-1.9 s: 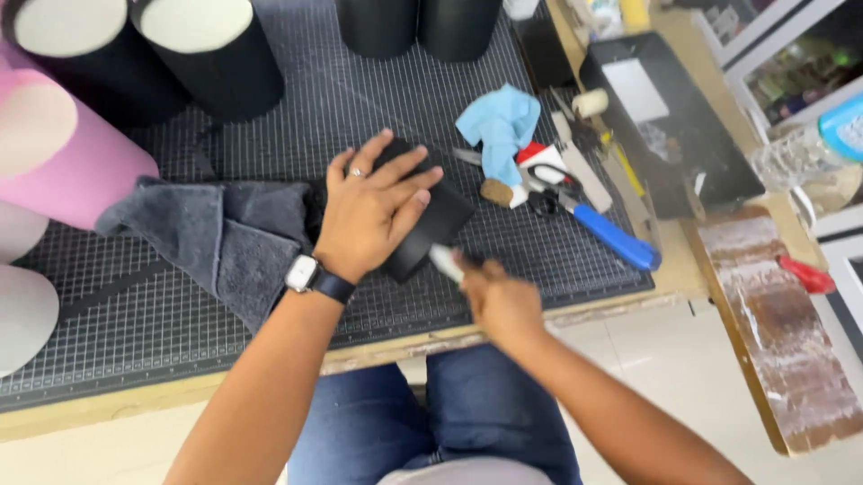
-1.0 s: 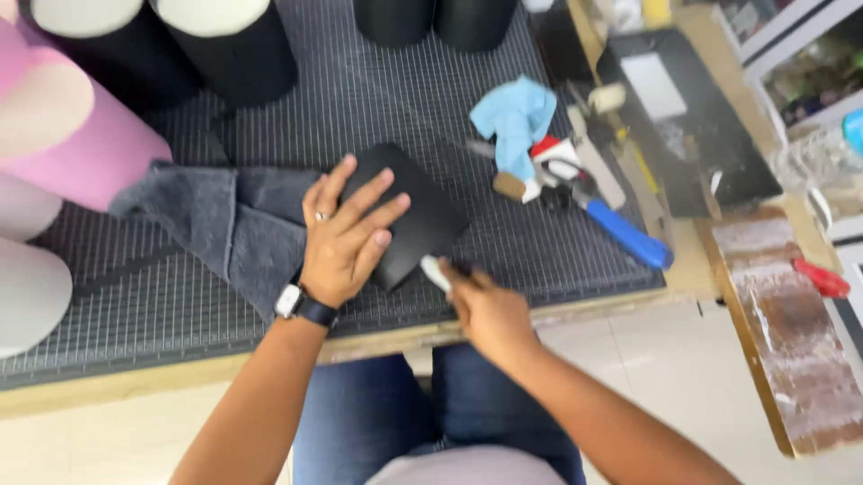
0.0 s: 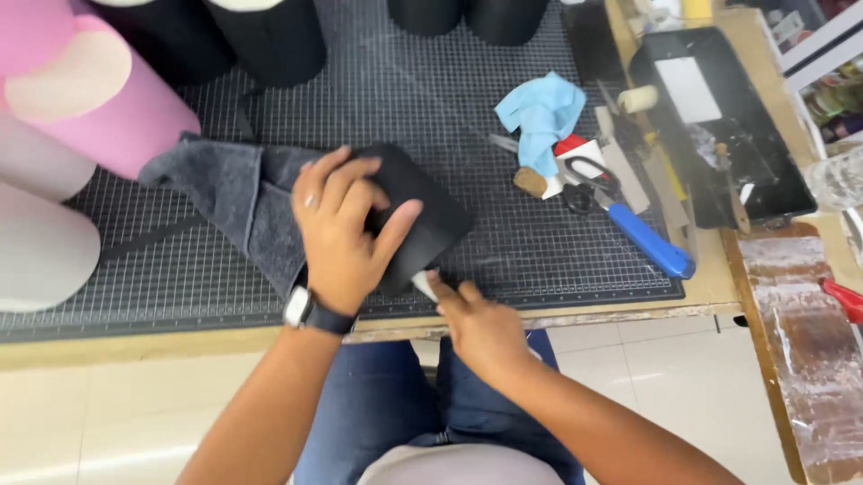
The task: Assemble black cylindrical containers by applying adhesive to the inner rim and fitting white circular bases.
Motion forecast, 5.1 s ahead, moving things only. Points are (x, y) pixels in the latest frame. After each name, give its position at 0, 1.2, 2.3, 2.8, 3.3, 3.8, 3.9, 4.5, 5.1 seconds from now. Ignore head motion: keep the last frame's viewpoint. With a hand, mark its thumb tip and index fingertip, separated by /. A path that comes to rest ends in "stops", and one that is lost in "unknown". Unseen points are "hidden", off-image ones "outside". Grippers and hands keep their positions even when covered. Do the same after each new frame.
black cylindrical container: (402, 216) (436, 219) (436, 210) (423, 222) (423, 216) (422, 217) (422, 214) (450, 203) (471, 193)
white bone folder tool: (426, 286) (453, 276) (463, 266) (460, 280) (446, 292) (448, 289) (465, 269) (483, 251) (463, 271)
left hand: (419, 204)/(382, 209) (428, 200)/(444, 181) (465, 210)/(441, 194) (425, 247)/(439, 213) (423, 254)/(433, 213) (417, 255)/(427, 221) (419, 253)/(428, 218) (459, 206)/(467, 181) (484, 180)/(492, 163)
right hand: (440, 310)/(429, 281) (469, 305)/(467, 302) (476, 289)/(468, 269) (479, 308)/(465, 280) (461, 317)/(459, 315) (468, 311)/(452, 289) (477, 290)/(470, 274) (498, 277)/(493, 273) (472, 296)/(464, 274)

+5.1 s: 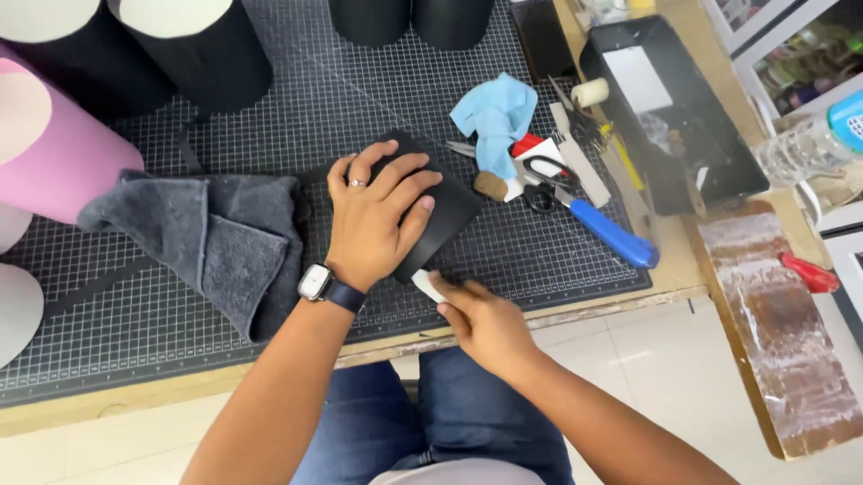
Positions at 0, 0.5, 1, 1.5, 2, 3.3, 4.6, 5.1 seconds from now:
black cylindrical container: (421, 210) (438, 190) (428, 216) (403, 220) (421, 225) (424, 221) stops
white bone folder tool: (429, 286) (448, 257) (476, 244) (461, 251) (453, 265) (424, 301) (459, 268) (463, 260)
left hand: (432, 197)/(439, 177) (465, 162)/(469, 149) (478, 170)/(460, 177) (491, 171)/(454, 173) (488, 187)/(470, 180) (495, 182)/(463, 193) (498, 176)/(459, 185) (519, 162)/(480, 175)
right hand: (440, 309)/(431, 288) (464, 278)/(450, 256) (494, 272)/(481, 249) (472, 270)/(461, 251) (466, 291)/(462, 289) (438, 328)/(427, 301) (478, 296)/(477, 293) (478, 280)/(466, 262)

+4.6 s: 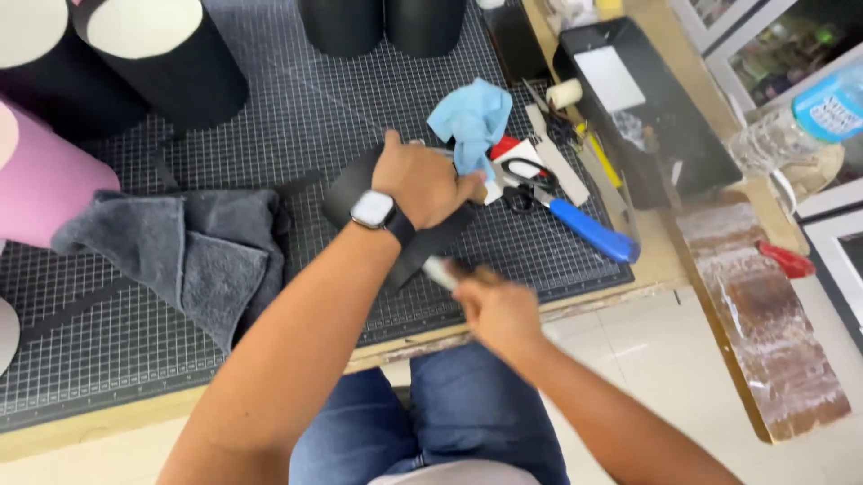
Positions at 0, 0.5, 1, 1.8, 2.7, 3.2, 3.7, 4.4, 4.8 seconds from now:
black cylindrical container: (407, 226) (406, 225) (394, 241) (408, 226) (394, 239) (393, 240) (406, 247) (407, 244) (410, 235)
white bone folder tool: (441, 272) (444, 264) (452, 258) (437, 283) (456, 260) (438, 281) (457, 270) (463, 261) (461, 258)
left hand: (473, 180)/(436, 191) (492, 165)/(457, 179) (458, 202)/(433, 191) (479, 175)/(432, 189) (474, 184)/(442, 192) (484, 172)/(466, 173) (470, 196)/(435, 215) (470, 192)/(433, 212) (472, 187)/(436, 207)
right hand: (462, 299)/(460, 297) (459, 284)/(447, 266) (465, 283)/(461, 275) (452, 305)/(446, 295) (467, 278)/(455, 263) (450, 298)/(440, 283) (469, 293)/(469, 288) (483, 283)/(464, 260) (488, 282)/(461, 254)

